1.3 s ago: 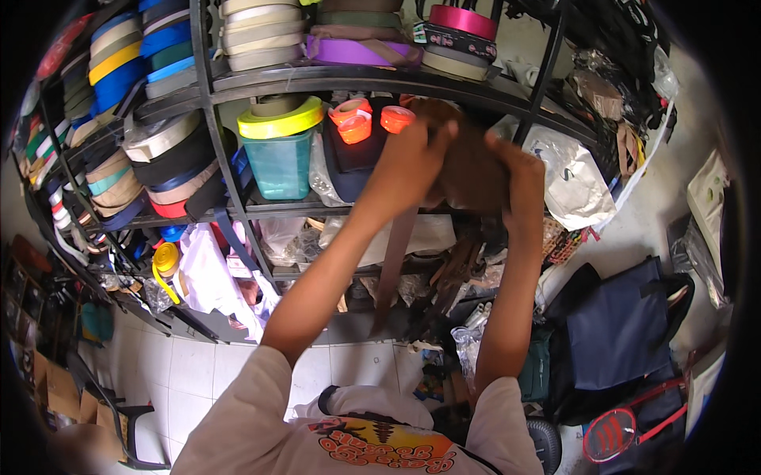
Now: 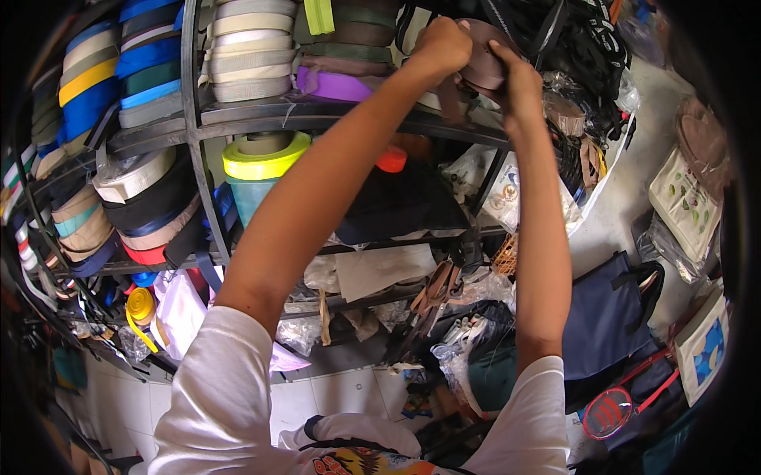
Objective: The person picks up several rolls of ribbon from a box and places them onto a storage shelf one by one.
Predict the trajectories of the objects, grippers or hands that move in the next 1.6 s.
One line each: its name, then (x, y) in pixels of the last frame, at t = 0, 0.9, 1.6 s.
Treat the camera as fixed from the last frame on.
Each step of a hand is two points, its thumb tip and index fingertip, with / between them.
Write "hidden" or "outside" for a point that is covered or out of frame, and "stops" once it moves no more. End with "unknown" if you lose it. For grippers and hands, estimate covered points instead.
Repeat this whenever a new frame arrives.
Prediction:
brown ribbon roll: (480, 56) (474, 29) (463, 36)
left hand: (465, 27)/(460, 45) (461, 1)/(456, 25) (448, 13)/(430, 18)
right hand: (493, 46)/(489, 52) (506, 36)/(497, 26) (461, 39)/(472, 35)

